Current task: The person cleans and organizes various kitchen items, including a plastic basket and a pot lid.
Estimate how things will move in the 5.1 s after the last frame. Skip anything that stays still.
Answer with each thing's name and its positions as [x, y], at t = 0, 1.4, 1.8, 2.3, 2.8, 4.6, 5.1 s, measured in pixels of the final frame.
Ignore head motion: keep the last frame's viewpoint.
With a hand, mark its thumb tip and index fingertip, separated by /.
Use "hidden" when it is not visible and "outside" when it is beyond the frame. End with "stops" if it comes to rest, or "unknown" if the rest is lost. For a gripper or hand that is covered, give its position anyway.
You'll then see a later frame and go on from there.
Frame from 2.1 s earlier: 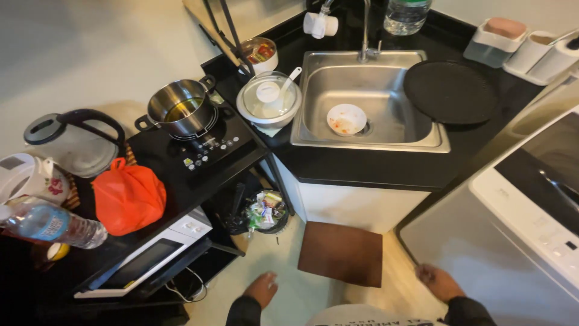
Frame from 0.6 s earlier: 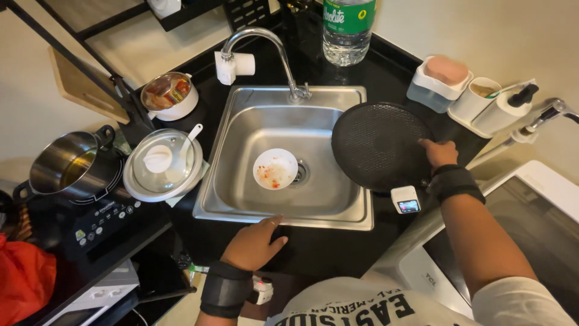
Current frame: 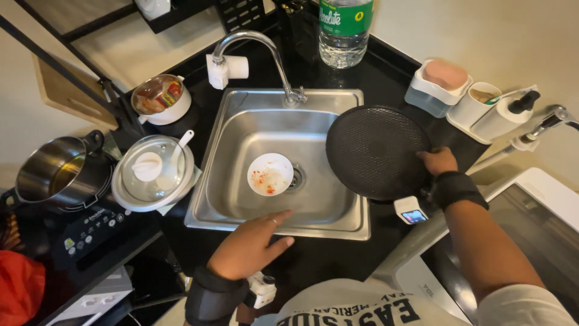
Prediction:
round black grill pan: [378, 152] [408, 170] [415, 176] [433, 185] [456, 197] hidden hidden
left hand: [288, 242]/[288, 210] [234, 270]/[262, 280] [247, 245]/[241, 243] [228, 243]/[219, 240] [215, 225]/[215, 218] [197, 258]/[193, 251] [175, 252]/[173, 248]
right hand: [418, 153]/[432, 152] [446, 189]/[456, 184] [456, 192]/[459, 190] [484, 226]/[483, 229] [492, 249]/[493, 249] unknown

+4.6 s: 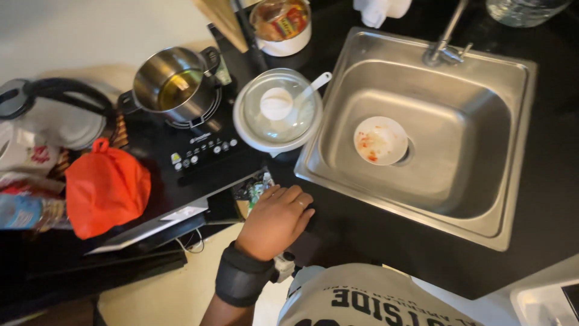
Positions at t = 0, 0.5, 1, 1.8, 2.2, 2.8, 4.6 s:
left hand: [311, 213]/[308, 205] [280, 197]/[278, 191] [266, 161]/[256, 145] [276, 154]/[261, 124] [277, 155]/[261, 123] [277, 155]/[263, 123] [258, 122]/[260, 123]

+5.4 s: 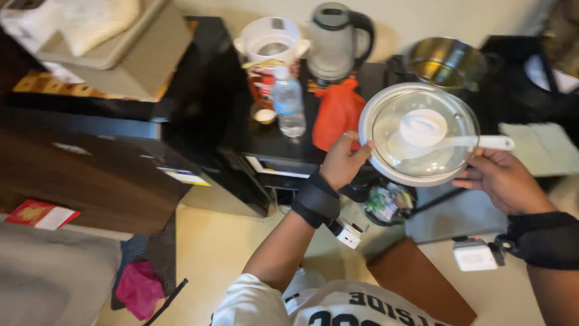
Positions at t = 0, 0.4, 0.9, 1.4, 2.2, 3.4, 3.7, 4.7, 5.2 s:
white rice cooker inner pot with paddle: [417, 137] [349, 87] [294, 25] [288, 13] [297, 19] [557, 198] outside [574, 218] [479, 146]
glass lid with white knob: [423, 129] [350, 75] [290, 8] [287, 0] [297, 4] [575, 194] outside outside [494, 141]
left hand: [373, 143]/[367, 145] [300, 99]/[299, 94] [252, 35]/[255, 38] [262, 28]/[260, 35] [265, 31]/[262, 37] [499, 184]/[496, 188] [543, 218]/[531, 221] [523, 208]/[516, 210] [435, 151]/[431, 155]
right hand: [472, 156]/[465, 156] [403, 94]/[394, 94] [338, 18]/[332, 19] [322, 6]/[316, 6] [342, 22]/[334, 20] [540, 250]/[540, 231] [533, 263]/[525, 248] outside outside

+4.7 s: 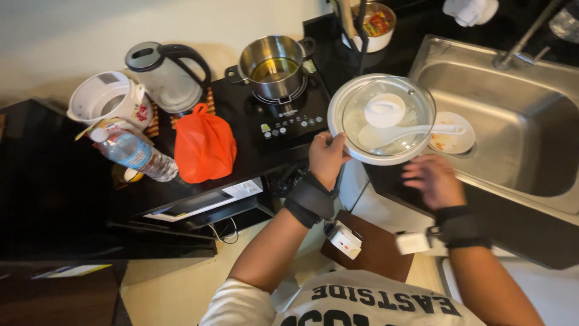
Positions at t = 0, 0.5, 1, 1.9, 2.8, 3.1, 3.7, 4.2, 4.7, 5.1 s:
white rice cooker inner pot with paddle: [381, 121] [294, 100] [153, 84] [103, 61] [125, 69] [133, 75] [137, 79] [122, 77] stops
glass lid with white knob: [385, 112] [282, 92] [97, 81] [51, 48] [87, 55] [98, 61] [104, 68] [78, 65] [75, 68] [99, 72]
left hand: [342, 133]/[342, 137] [254, 122]/[256, 126] [105, 125]/[113, 129] [67, 84]/[71, 95] [92, 84]/[98, 94] [105, 90]/[104, 95] [118, 99]/[117, 107] [97, 87]/[73, 78] [116, 102]/[104, 96] [116, 110]/[112, 106]
right hand: [425, 159]/[419, 159] [386, 115]/[387, 103] [180, 90]/[174, 86] [117, 52]/[112, 49] [140, 65]/[136, 62] [146, 71]/[141, 65] [146, 74]/[141, 67] [142, 77]/[141, 71] [94, 62]/[92, 58] [105, 69]/[100, 62]

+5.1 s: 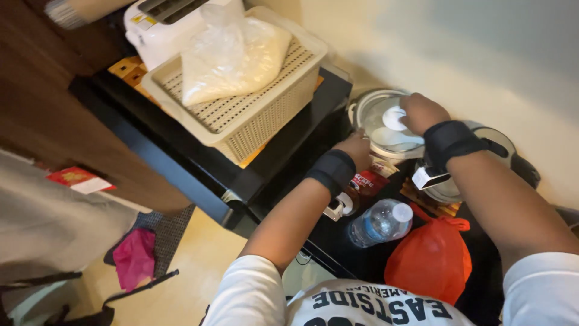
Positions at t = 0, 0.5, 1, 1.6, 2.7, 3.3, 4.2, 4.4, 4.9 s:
glass lid with white knob: [394, 119] [394, 116] [396, 118] [397, 121] [411, 124] stops
small water bottle with blue label: [379, 225] [379, 225] [379, 225] [379, 225] [379, 225] [394, 216] [267, 259] [235, 243] [163, 223]
left hand: [368, 158]/[366, 146] [370, 163]/[367, 141] [373, 165]/[368, 139] [371, 160]/[369, 152] [367, 281]/[366, 258] [405, 244]/[385, 201] [261, 298]/[263, 241] [222, 276]/[223, 223] [155, 243]/[150, 205]
right hand: [401, 122]/[404, 110] [398, 117]/[406, 108] [401, 120]/[406, 110] [407, 121]/[416, 103] outside outside [324, 288]/[329, 280] [291, 267]/[299, 255] [174, 235]/[176, 214]

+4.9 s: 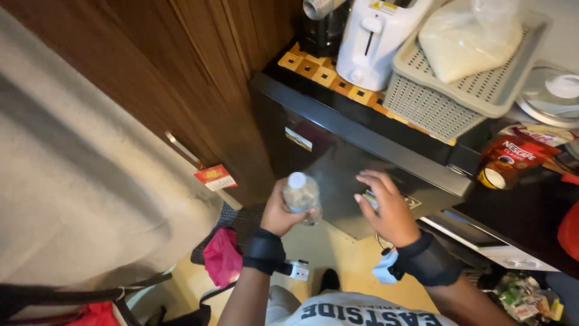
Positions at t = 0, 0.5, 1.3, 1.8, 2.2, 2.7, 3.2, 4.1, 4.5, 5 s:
small water bottle with blue label: [302, 197] [273, 174] [265, 178] [271, 202] [312, 208] [351, 241] [348, 260] [346, 277] [350, 283] hidden
black mini fridge door: [348, 163] [348, 163] [357, 139] [387, 199] [408, 257] hidden hidden outside outside [397, 240]
left hand: [314, 212]/[297, 178] [273, 180]/[259, 158] [264, 184]/[250, 160] [270, 213]/[262, 184] [312, 223]/[307, 194] [351, 258]/[349, 225] [348, 275]/[348, 247] [336, 289]/[352, 268] [331, 294]/[351, 269] [286, 248]/[291, 239]
right hand: [357, 198]/[360, 178] [297, 132]/[306, 98] [301, 114]/[322, 84] [327, 243]/[331, 210] outside/[395, 307] unknown

